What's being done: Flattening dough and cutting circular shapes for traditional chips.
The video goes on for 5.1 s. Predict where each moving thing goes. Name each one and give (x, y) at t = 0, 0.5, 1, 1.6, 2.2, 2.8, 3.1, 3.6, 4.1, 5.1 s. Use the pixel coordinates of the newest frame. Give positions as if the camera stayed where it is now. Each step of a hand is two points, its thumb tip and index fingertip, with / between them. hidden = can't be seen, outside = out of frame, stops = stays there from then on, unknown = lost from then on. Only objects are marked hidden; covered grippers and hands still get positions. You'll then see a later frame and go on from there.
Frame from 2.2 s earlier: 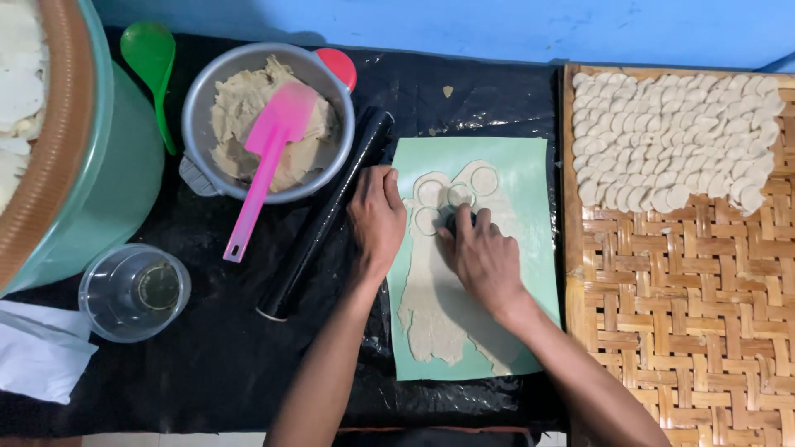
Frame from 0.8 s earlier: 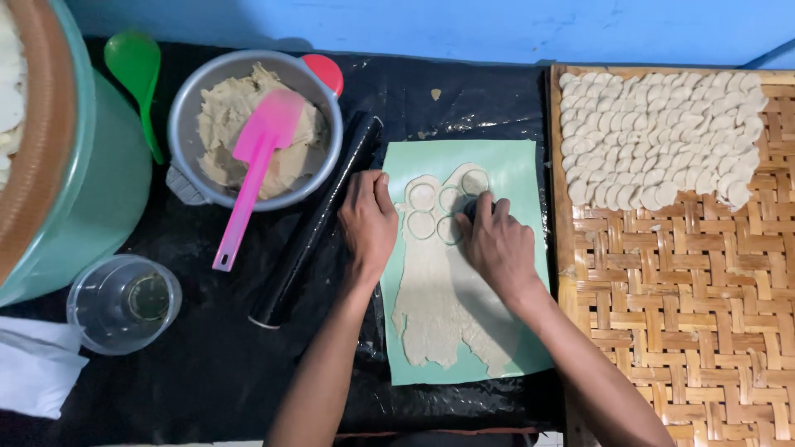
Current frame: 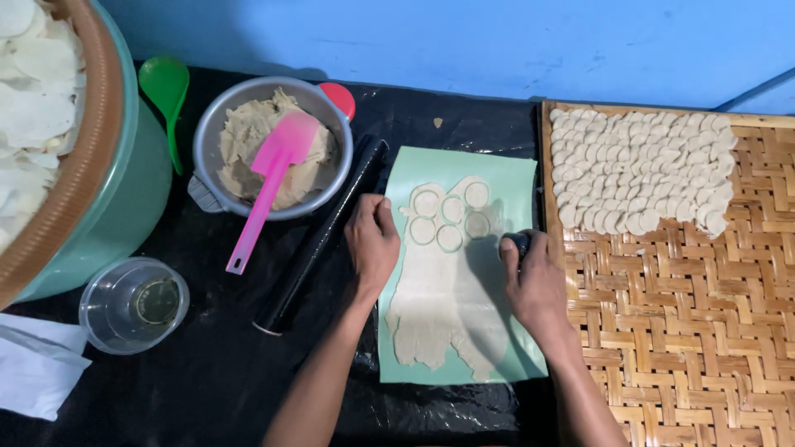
small black round cutter: (518, 245) (422, 246) (420, 239) (444, 236) (458, 249) (449, 250) (450, 249) (484, 240) (476, 239) (535, 247)
green mat with flattened dough: (460, 264) (462, 247) (464, 249) (464, 249) (464, 249) (464, 249) (464, 249) (464, 249) (464, 249) (465, 242)
left hand: (387, 202)/(385, 206) (381, 193)/(383, 186) (383, 194)/(386, 187) stops
right hand: (508, 241)/(525, 235) (408, 258)/(433, 238) (409, 240)/(436, 235) (429, 245)/(452, 230) (442, 261)/(468, 234) (434, 262)/(459, 246) (436, 257)/(463, 246) (471, 247)/(494, 228) (463, 242)/(489, 231) (522, 248)/(547, 239)

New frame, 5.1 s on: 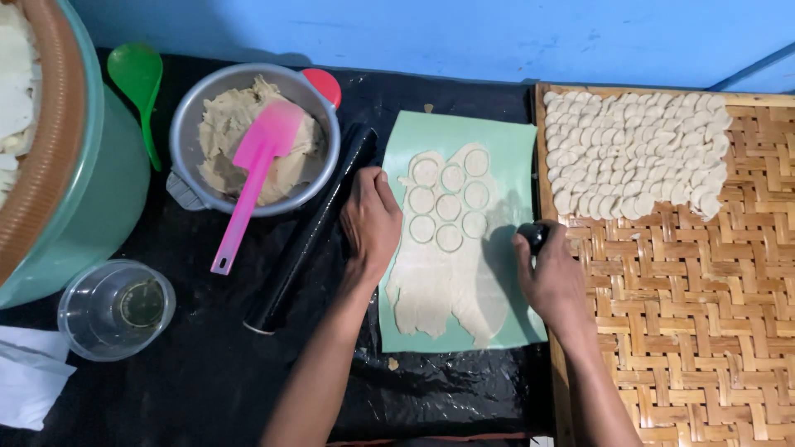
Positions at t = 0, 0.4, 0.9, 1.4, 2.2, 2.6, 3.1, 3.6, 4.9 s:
small black round cutter: (533, 236) (435, 250) (418, 243) (418, 246) (465, 255) (447, 253) (444, 252) (445, 252) (425, 276)
right hand: (520, 238)/(544, 228) (423, 262)/(449, 234) (400, 252)/(429, 241) (402, 261)/(424, 243) (448, 264)/(479, 237) (430, 265)/(456, 240) (429, 266)/(451, 249) (431, 261)/(459, 248) (421, 293)/(435, 270)

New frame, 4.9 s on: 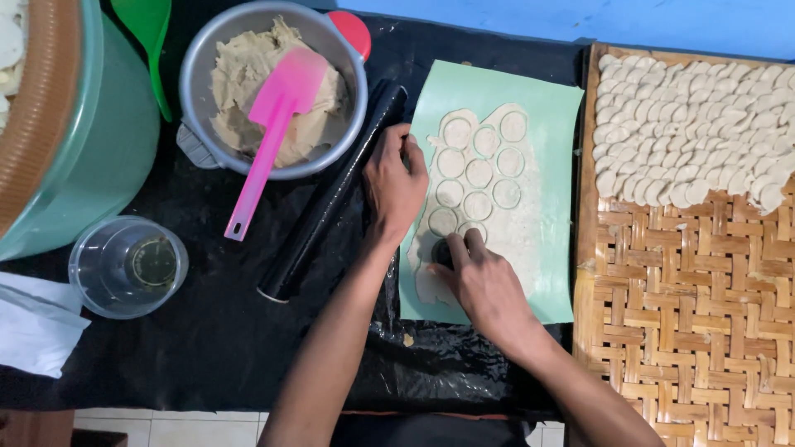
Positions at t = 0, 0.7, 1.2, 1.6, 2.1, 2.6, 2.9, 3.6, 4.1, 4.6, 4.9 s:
small black round cutter: (445, 252) (447, 249) (479, 241) (514, 223) (509, 222) (510, 221) (514, 219) (542, 209) (541, 210) (547, 208) (546, 307)
right hand: (439, 270)/(456, 247) (439, 266)/(456, 239) (461, 261)/(473, 228) (511, 242)/(525, 203) (495, 235)/(524, 225) (495, 236)/(521, 221) (495, 234)/(527, 222) (533, 226)/(551, 190) (524, 224)/(548, 197) (529, 224)/(554, 195) (544, 305)/(562, 303)

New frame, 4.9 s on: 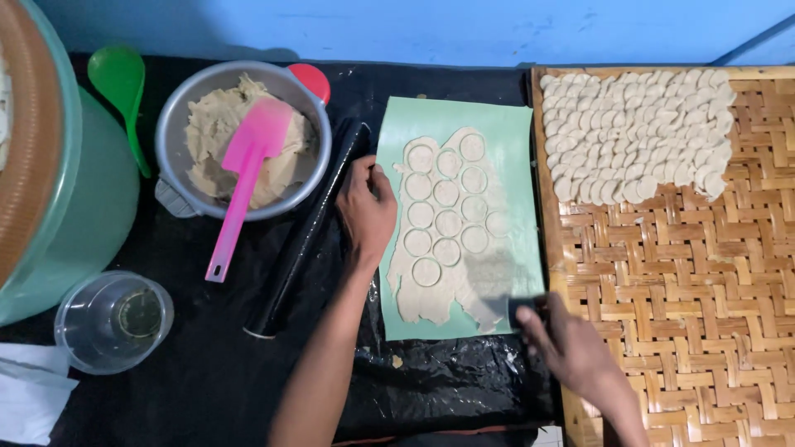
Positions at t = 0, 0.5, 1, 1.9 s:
small black round cutter: (525, 312) (520, 295) (476, 237) (452, 238)
green mat with flattened dough: (460, 217) (462, 184) (454, 173) (454, 172)
left hand: (379, 168)/(378, 161) (401, 181)/(371, 146) (393, 180)/(364, 147) (396, 184)/(368, 152)
right hand: (522, 310)/(540, 306) (517, 296)/(538, 291) (475, 254)/(484, 217) (450, 253)/(456, 220)

